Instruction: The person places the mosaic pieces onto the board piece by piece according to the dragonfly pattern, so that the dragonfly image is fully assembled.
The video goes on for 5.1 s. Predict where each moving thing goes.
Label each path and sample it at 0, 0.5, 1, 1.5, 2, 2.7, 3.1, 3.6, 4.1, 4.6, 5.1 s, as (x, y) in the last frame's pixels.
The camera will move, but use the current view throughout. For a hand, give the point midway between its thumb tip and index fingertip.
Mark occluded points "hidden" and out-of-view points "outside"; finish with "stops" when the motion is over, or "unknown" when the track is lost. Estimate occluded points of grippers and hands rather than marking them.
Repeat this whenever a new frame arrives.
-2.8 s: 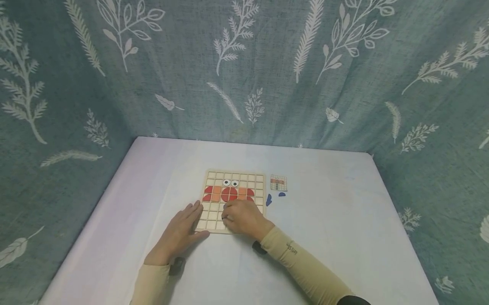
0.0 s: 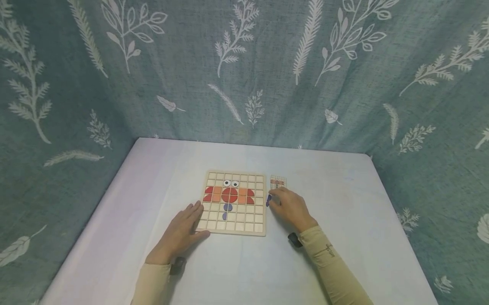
blue semicircle mosaic piece: (270, 197) (270, 197) (270, 198) (272, 198) (274, 201) (275, 202) (270, 200) (265, 201) (253, 205) (237, 211) (232, 215)
right hand: (263, 197) (263, 195) (262, 196) (265, 196) (267, 201) (266, 203) (263, 199) (257, 201) (247, 204) (231, 211) (225, 215)

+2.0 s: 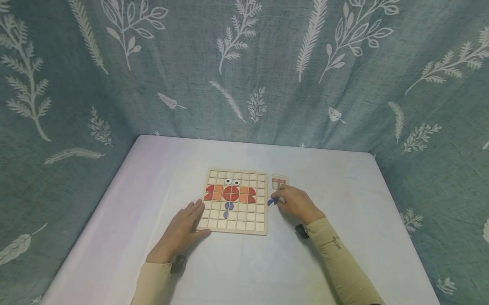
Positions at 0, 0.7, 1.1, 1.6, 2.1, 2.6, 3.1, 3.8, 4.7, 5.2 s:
blue semicircle mosaic piece: (275, 200) (276, 201) (272, 199) (266, 200) (255, 204) (239, 210) (234, 213) stops
right hand: (268, 200) (268, 201) (264, 198) (258, 200) (248, 203) (232, 209) (226, 213) stops

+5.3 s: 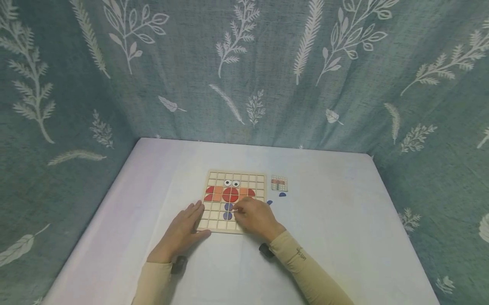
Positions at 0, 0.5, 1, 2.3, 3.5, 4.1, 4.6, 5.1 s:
blue semicircle mosaic piece: (270, 202) (270, 202) (270, 202) (269, 202) (256, 202) (238, 210) (226, 223) (224, 224)
right hand: (229, 211) (248, 202) (261, 198) (262, 203) (249, 201) (231, 210) (219, 222) (217, 226)

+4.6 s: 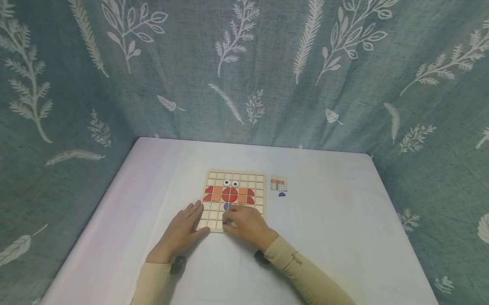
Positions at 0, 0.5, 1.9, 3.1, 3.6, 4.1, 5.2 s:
blue semicircle mosaic piece: (282, 194) (282, 194) (282, 194) (282, 196) (282, 204) (282, 204) (264, 206)
right hand: (218, 222) (216, 226) (228, 216) (275, 197) (275, 202) (273, 205) (256, 206)

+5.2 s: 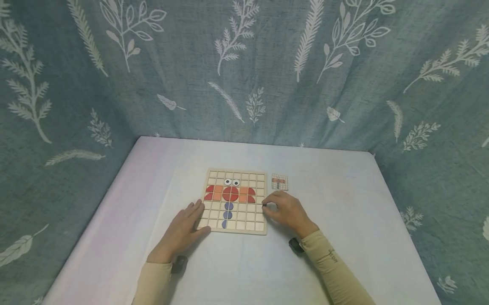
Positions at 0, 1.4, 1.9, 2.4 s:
blue semicircle mosaic piece: (264, 205) (234, 223) (231, 224) (229, 224)
right hand: (257, 205) (227, 223) (224, 225) (222, 224)

